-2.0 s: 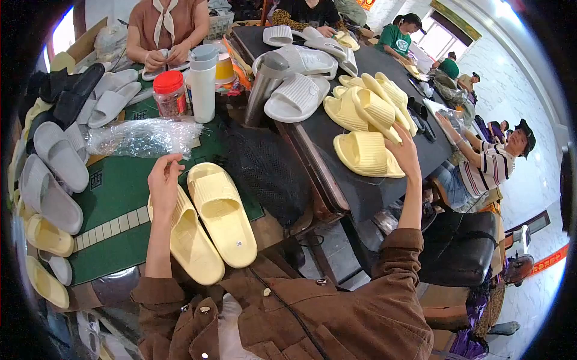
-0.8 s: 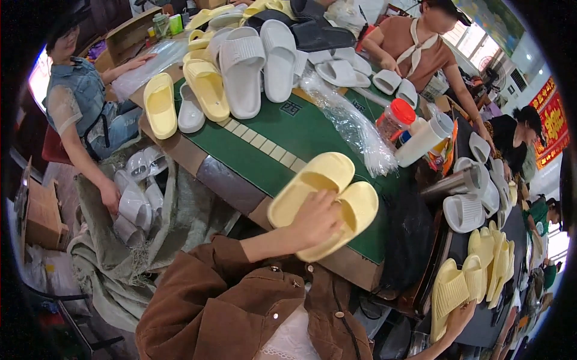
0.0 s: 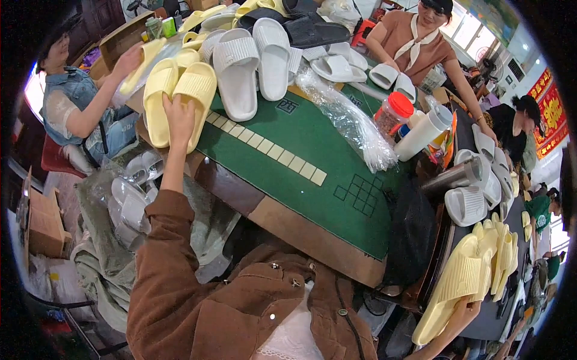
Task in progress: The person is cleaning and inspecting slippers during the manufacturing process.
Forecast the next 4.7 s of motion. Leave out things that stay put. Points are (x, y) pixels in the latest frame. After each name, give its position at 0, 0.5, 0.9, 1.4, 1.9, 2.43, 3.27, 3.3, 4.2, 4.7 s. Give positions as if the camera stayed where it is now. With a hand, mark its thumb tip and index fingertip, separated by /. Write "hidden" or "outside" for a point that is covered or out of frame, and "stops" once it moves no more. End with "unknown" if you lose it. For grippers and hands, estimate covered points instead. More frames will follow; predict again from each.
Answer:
yellow slipper: (159, 101) (155, 116) (159, 114) stops
yellow slipper: (449, 288) (346, 212) (310, 183) (307, 187) (303, 201) (301, 200) (302, 198) (303, 198) (311, 198) (311, 198)
yellow slipper: (481, 265) (387, 188) (354, 197) (350, 216) stops
thin clear plastic tie: hidden hidden hidden hidden hidden hidden (390, 166) (389, 168) (392, 236) (358, 264)
left hand: (191, 103)/(180, 92) (190, 104)/(176, 91) (228, 119)/(224, 100) (344, 183)/(357, 166) (338, 198)/(353, 181) (338, 197)/(352, 180) (342, 198)/(353, 181) (342, 199)/(353, 181) (338, 214)/(346, 212) (296, 238)/(307, 233)
right hand: (469, 291)/(473, 286) (373, 199)/(376, 205) (357, 216)/(363, 193) (438, 165)/(437, 149) (405, 167)/(408, 161) (371, 161)/(375, 157) (393, 174)/(399, 168) (392, 175)/(397, 169) (435, 242)/(433, 227) (410, 230)/(413, 226)

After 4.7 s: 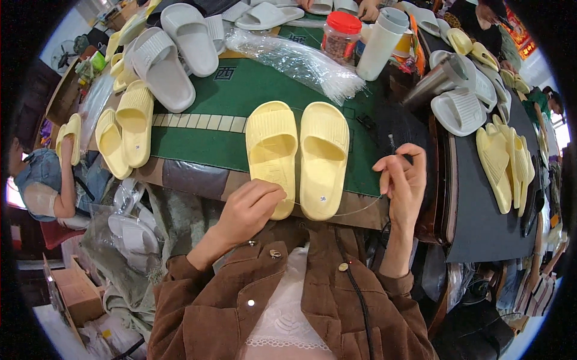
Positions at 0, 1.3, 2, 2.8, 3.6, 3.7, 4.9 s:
yellow slipper: (271, 157) (271, 159) (272, 158) (275, 157) (283, 158) (285, 159) (288, 166)
yellow slipper: (324, 160) (323, 158) (323, 159) (330, 173) stops
thin clear plastic tie: (347, 212) (296, 148) (298, 144) (306, 100) (300, 103) (304, 103) (309, 104)
left hand: (273, 204)/(281, 195) (300, 185)/(281, 139) (311, 175)/(292, 141) (312, 152)/(292, 142) (315, 158)/(297, 152) (316, 160)/(301, 153) (319, 182)/(306, 160)
right hand: (398, 155)/(400, 150) (300, 148)/(310, 148) (302, 141)/(308, 146) (324, 114)/(323, 110) (312, 98)/(307, 97) (317, 96)/(310, 93) (310, 97)/(310, 105)

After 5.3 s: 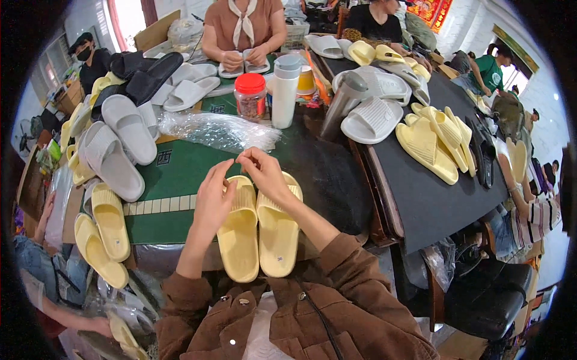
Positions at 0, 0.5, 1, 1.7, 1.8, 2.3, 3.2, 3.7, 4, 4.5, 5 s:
yellow slipper: (446, 133) (446, 133) (446, 133) (446, 133) (446, 133) (446, 133) (446, 133) (446, 133) (436, 128) (451, 114) (446, 147)
thin clear plastic tie: (236, 164) (245, 158) (249, 160) (240, 160) (239, 159) (246, 156) hidden hidden hidden hidden hidden
left hand: (232, 180)/(232, 164) (244, 162)/(248, 162) (245, 169)/(249, 167) (242, 169)/(245, 163) (242, 168)/(244, 163) (239, 170)/(242, 163) (241, 167)/(243, 154) (244, 168)/(249, 158) (242, 169)/(247, 160) stops
right hand: (241, 160)/(240, 160) (250, 154)/(250, 148) (251, 154)/(250, 152) (244, 160)/(244, 158) (243, 160)/(244, 158) (252, 153)/(249, 151) (394, 204)/(376, 200) (466, 152)/(468, 147) (446, 138)/(452, 124) (459, 120)/(459, 106) (466, 162)/(461, 139)

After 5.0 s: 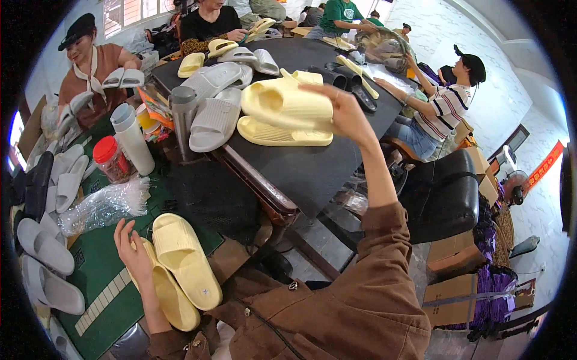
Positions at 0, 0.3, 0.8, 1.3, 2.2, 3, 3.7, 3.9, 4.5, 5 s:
yellow slipper: (169, 288) (169, 288) (161, 281) (157, 277) (120, 294) hidden (73, 352) stops
yellow slipper: (187, 261) (187, 261) (187, 261) (187, 261) (146, 265) (58, 320) stops
yellow slipper: (287, 103) (285, 159) (291, 127) (291, 133) (288, 166) (256, 180) (145, 287) (146, 289) stops
yellow slipper: (273, 89) (273, 89) (273, 89) (270, 94) (274, 131) (239, 138) (156, 250) (155, 253) (170, 260) (170, 260)
left hand: (132, 234)/(131, 223) (128, 237)/(127, 224) (158, 294)/(156, 282) (181, 294)/(171, 272) (157, 283)/(138, 271) (71, 331)/(61, 329) (126, 288)/(110, 273) (140, 280)/(122, 265) (152, 259)/(140, 239) (154, 263)/(140, 243)
right hand: (321, 104)/(303, 87) (320, 157)/(298, 145) (314, 115)/(317, 95) (299, 111)/(303, 101) (312, 144)/(315, 127) (286, 160)/(279, 157) (154, 260)/(150, 247) (167, 246)/(156, 239) (145, 92)/(139, 75) (144, 202)/(140, 197)

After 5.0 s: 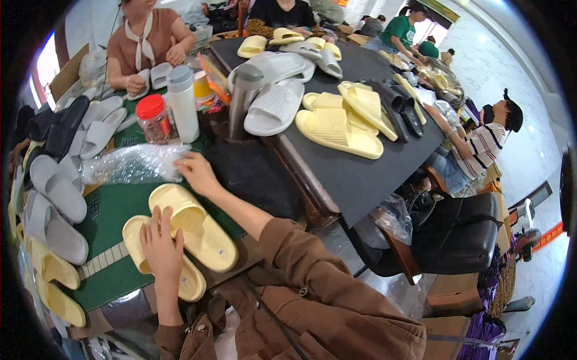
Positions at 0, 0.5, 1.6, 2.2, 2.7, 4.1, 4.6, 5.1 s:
yellow slipper: (164, 258) (169, 263) (167, 265) (167, 265) (167, 265) (168, 247) stops
yellow slipper: (194, 227) (194, 227) (194, 227) (194, 227) (194, 227) (205, 230) stops
thin clear plastic tie: hidden hidden (211, 191) (202, 276) (195, 266) (188, 238) (186, 234) (186, 233)
left hand: (176, 232)/(167, 209) (181, 240)/(174, 217) (141, 266)/(141, 251) (185, 305)/(181, 295) (176, 305)/(173, 300) (198, 238)/(176, 238) (201, 247)/(174, 239) (202, 240)/(175, 237)
right hand: (179, 167)/(176, 162) (173, 166)/(172, 166) (209, 214)/(208, 224) (222, 245)/(221, 245) (217, 229)/(213, 228) (189, 229)/(193, 229) stops

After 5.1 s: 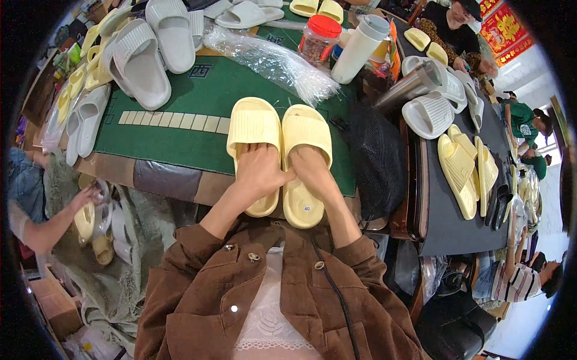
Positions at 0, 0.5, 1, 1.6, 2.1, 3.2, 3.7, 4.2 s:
thin clear plastic tie: (283, 153) (327, 124) (299, 102) (293, 107) (299, 106) (293, 106) (287, 106) hidden
left hand: (294, 171)/(269, 149) (294, 171)/(269, 155) (295, 172)/(272, 159) (294, 177)/(275, 158) (294, 109)/(296, 104) (294, 116)/(292, 115) (287, 118)/(289, 114) (287, 115)/(293, 102)
right hand: (292, 152)/(292, 154) (334, 133)/(332, 126) (308, 99)/(303, 96) (295, 108)/(296, 105) (302, 110)/(299, 111) (300, 115)/(294, 103) (292, 116)/(288, 99) (367, 126)/(343, 117)

